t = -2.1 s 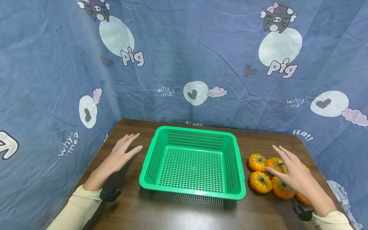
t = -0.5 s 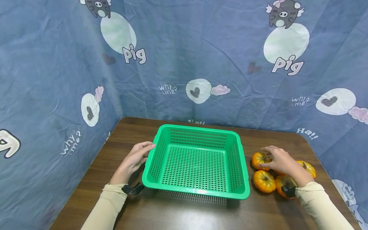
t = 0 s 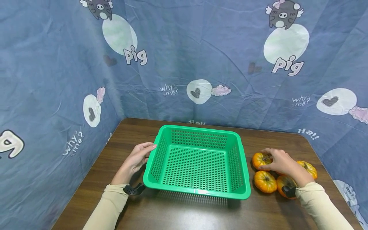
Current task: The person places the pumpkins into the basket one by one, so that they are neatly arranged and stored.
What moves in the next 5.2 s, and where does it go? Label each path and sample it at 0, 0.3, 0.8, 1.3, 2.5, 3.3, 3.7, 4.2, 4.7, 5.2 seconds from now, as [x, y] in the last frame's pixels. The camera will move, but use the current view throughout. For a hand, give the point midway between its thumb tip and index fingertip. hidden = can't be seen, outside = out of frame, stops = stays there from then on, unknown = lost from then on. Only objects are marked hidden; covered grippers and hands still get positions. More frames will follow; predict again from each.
small orange pumpkin: [262, 161] [261, 161] [260, 160] [261, 154] [240, 145] [220, 143] [211, 143] [200, 145] [189, 148] [182, 149]
right hand: [252, 159] [251, 160] [250, 157] [252, 152] [232, 143] [212, 142] [203, 143] [191, 145] [181, 147] [174, 147]

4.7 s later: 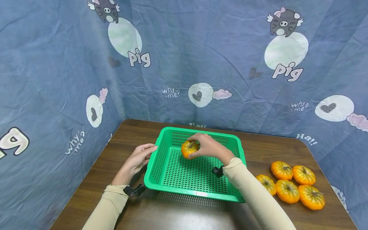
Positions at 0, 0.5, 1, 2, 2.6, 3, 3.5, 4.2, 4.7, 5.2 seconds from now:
small orange pumpkin: [190, 149] [184, 150] [178, 151] stops
right hand: [182, 149] [175, 149] [170, 150] [170, 150] [170, 148] [171, 146] [176, 143] [193, 141] [213, 140] [233, 148]

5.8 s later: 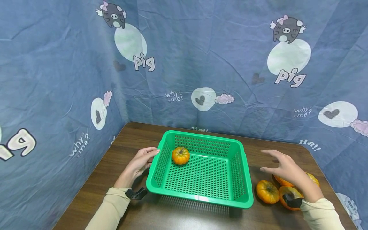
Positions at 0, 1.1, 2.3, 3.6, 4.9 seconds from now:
small orange pumpkin: [283, 178] [283, 178] [284, 175] [275, 165] [255, 157]
right hand: [254, 159] [275, 170] [275, 173] [265, 162] [246, 155]

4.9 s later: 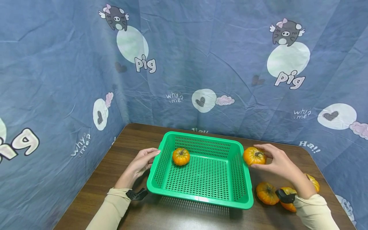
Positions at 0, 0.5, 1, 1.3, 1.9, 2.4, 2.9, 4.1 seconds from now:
small orange pumpkin: [255, 157] [246, 155] [235, 154] [230, 154] [220, 152] [211, 152] [206, 154] [199, 159]
right hand: [246, 155] [237, 154] [227, 153] [222, 153] [212, 151] [203, 151] [198, 154] [191, 159]

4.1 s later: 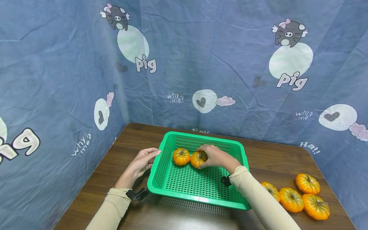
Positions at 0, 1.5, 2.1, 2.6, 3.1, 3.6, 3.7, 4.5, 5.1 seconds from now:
right hand: [191, 159] [194, 152] [202, 147] [212, 144] [228, 145] [244, 150] [248, 151] [269, 158] [283, 165]

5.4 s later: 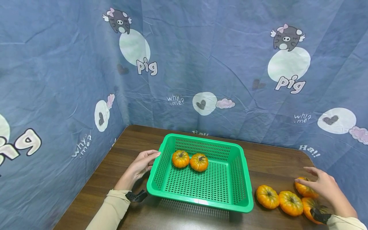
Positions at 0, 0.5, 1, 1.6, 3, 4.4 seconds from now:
small orange pumpkin: [306, 188] [306, 188] [307, 188] [305, 187] [284, 173] [256, 160]
right hand: [293, 172] [300, 178] [299, 181] [298, 181] [276, 168] [248, 156]

